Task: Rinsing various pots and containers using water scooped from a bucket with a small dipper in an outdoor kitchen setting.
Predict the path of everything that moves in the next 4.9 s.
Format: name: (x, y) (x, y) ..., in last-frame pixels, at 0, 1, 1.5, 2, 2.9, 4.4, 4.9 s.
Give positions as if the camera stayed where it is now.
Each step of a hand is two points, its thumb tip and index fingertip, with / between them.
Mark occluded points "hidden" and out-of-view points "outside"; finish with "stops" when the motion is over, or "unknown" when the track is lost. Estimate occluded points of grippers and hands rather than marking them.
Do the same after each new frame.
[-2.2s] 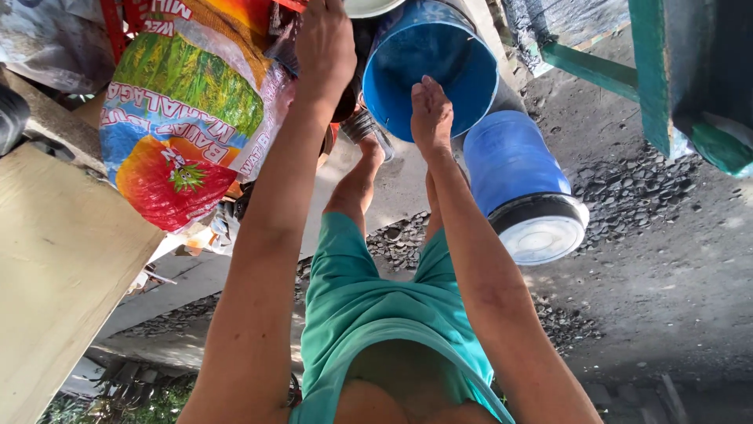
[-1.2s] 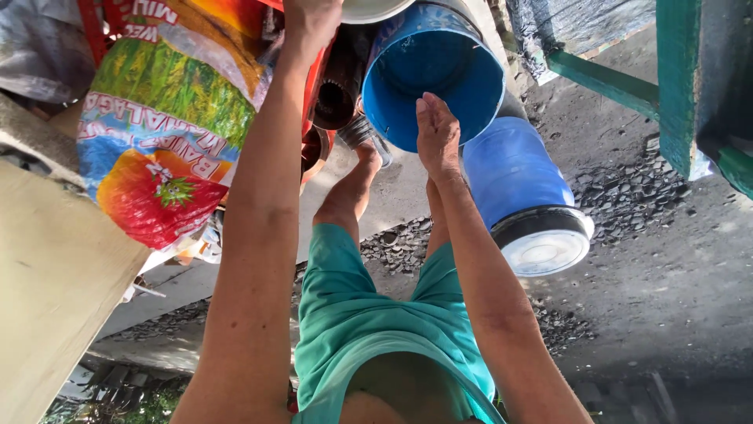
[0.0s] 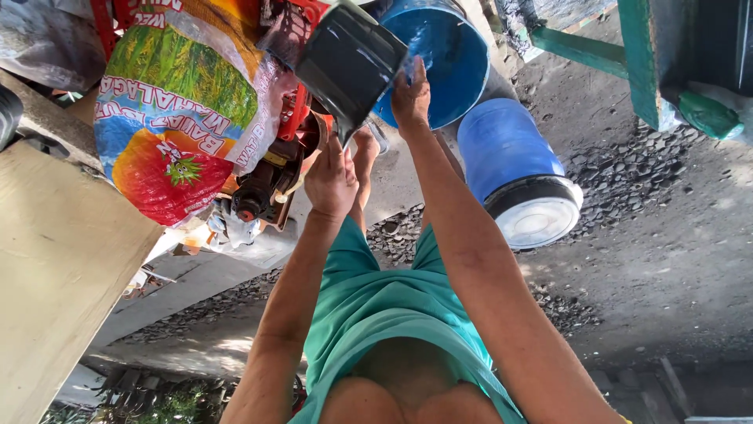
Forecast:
black plastic dipper: (351, 61) hidden hidden hidden (341, 41) hidden hidden
left hand: (348, 150)/(332, 129) outside unknown
right hand: (400, 67)/(416, 53) (396, 48)/(400, 34) (403, 62)/(411, 43) (409, 72)/(417, 57) (405, 55)/(421, 44) (415, 68)/(420, 55) (421, 85)/(426, 72)

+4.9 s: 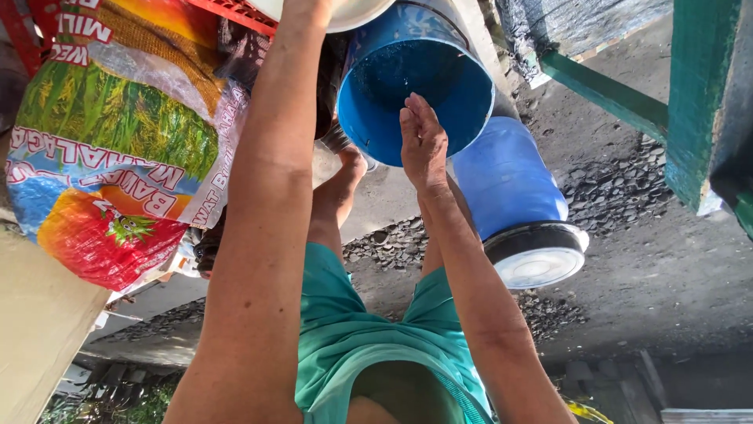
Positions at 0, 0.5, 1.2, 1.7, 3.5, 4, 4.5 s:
black plastic dipper: hidden hidden (305, 83) (351, 112) hidden (309, 20) (319, 81)
right hand: (405, 111)/(412, 95) (401, 119)/(408, 102) (384, 84)/(401, 71) (399, 96)/(406, 79) (398, 111)/(400, 95) (422, 100)/(419, 88) (389, 85)/(404, 68)

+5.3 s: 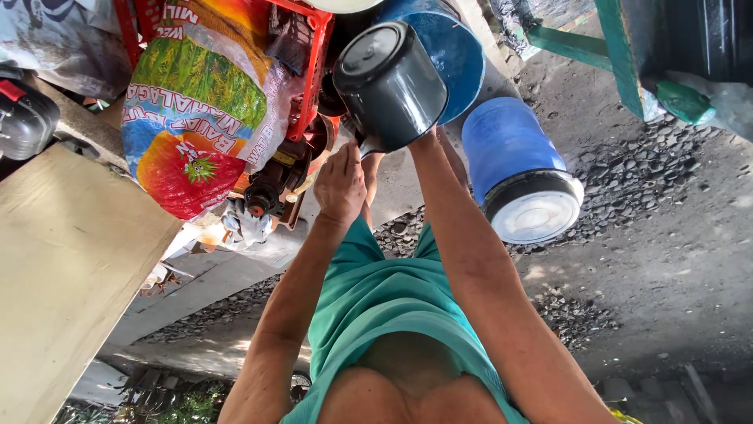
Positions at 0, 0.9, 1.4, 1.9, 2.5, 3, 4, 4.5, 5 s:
black plastic dipper: (391, 86) hidden hidden outside (334, 43) (373, 77) hidden hidden hidden
right hand: (430, 84)/(414, 72) (399, 54)/(403, 38) (404, 71)/(408, 56) (412, 84)/(415, 70) (400, 56)/(406, 47) (425, 77)/(408, 66) (398, 65)/(401, 51) (403, 79)/(406, 65) (418, 88)/(420, 81)

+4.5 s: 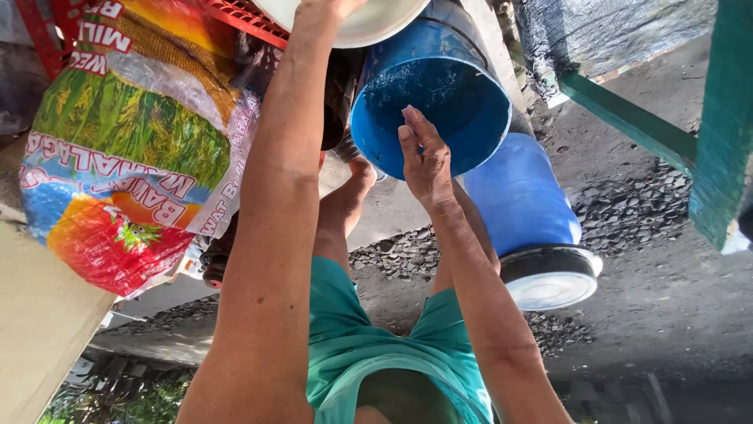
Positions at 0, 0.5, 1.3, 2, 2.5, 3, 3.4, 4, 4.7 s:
black plastic dipper: hidden hidden (358, 142) (427, 114) (428, 95) (422, 110) (417, 114) (408, 109) (412, 154)
blue bucket with wire handle: (432, 97) (432, 97) (432, 97) (432, 97) (437, 99) (445, 96) (448, 106) (454, 105) (430, 117)
right hand: (404, 128)/(408, 109) (422, 139)/(424, 126) (400, 127)/(416, 103) (442, 134)/(433, 130) (409, 137)/(407, 134) (412, 148)/(413, 143) (387, 150)/(395, 140) (385, 166)/(402, 145) (397, 184)/(406, 170)

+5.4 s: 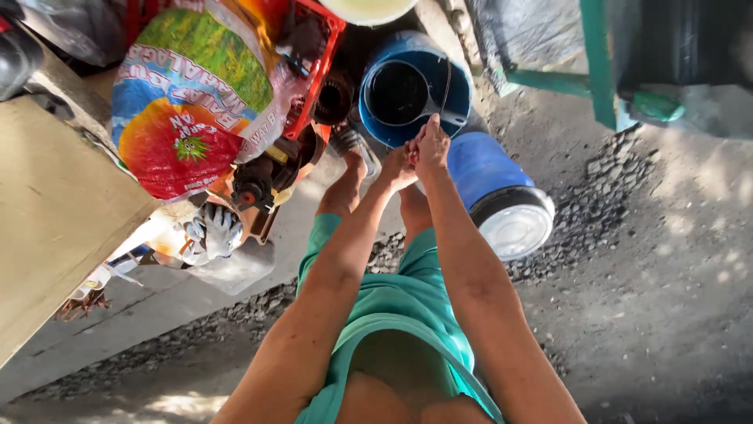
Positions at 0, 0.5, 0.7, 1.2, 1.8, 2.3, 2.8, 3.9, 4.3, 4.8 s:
black plastic dipper: (397, 93) (389, 144) (380, 174) (362, 204) (364, 224) (407, 298) (445, 321) (521, 314) (530, 326) (554, 331)
blue bucket with wire handle: (415, 90) (409, 148) (402, 170) (383, 201) (377, 231) (411, 303) (440, 328) (520, 316) (528, 329) (548, 339)
left hand: (425, 165)/(420, 157) (426, 209)/(424, 195) (425, 228)/(424, 219) (401, 283)/(406, 269) (349, 288)/(345, 275) (384, 337)/(383, 329) (413, 350)/(414, 343) (491, 348)/(490, 341) (514, 355)/(513, 350) (543, 360)/(542, 353)
right hand: (438, 113)/(423, 134) (413, 164)/(417, 155) (405, 181)/(411, 166) (416, 201)/(396, 217) (391, 252)/(372, 260) (419, 310)/(404, 314) (443, 340)/(435, 333) (521, 340)/(513, 344) (541, 341)/(530, 344) (559, 348)/(557, 352)

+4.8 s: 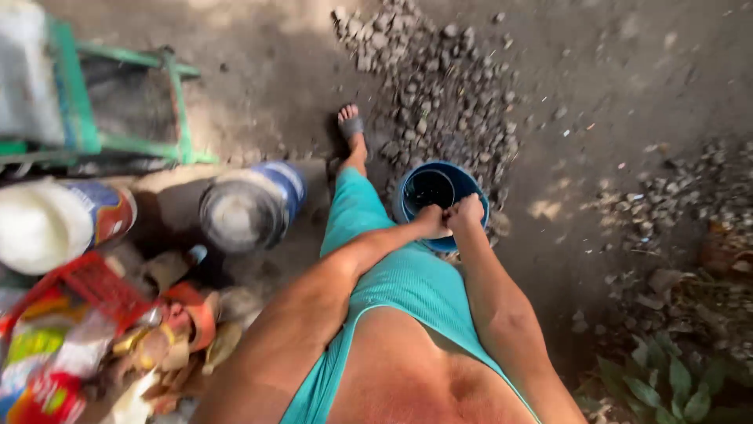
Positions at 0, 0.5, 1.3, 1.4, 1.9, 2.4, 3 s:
black plastic dipper: (428, 193) (395, 68) outside outside outside outside outside
blue bucket with wire handle: (441, 204) (401, 70) outside outside outside outside outside
left hand: (456, 226)/(449, 221) (426, 116)/(418, 121) outside outside outside outside outside
right hand: (474, 192)/(467, 201) (449, 92)/(438, 102) outside outside outside outside outside

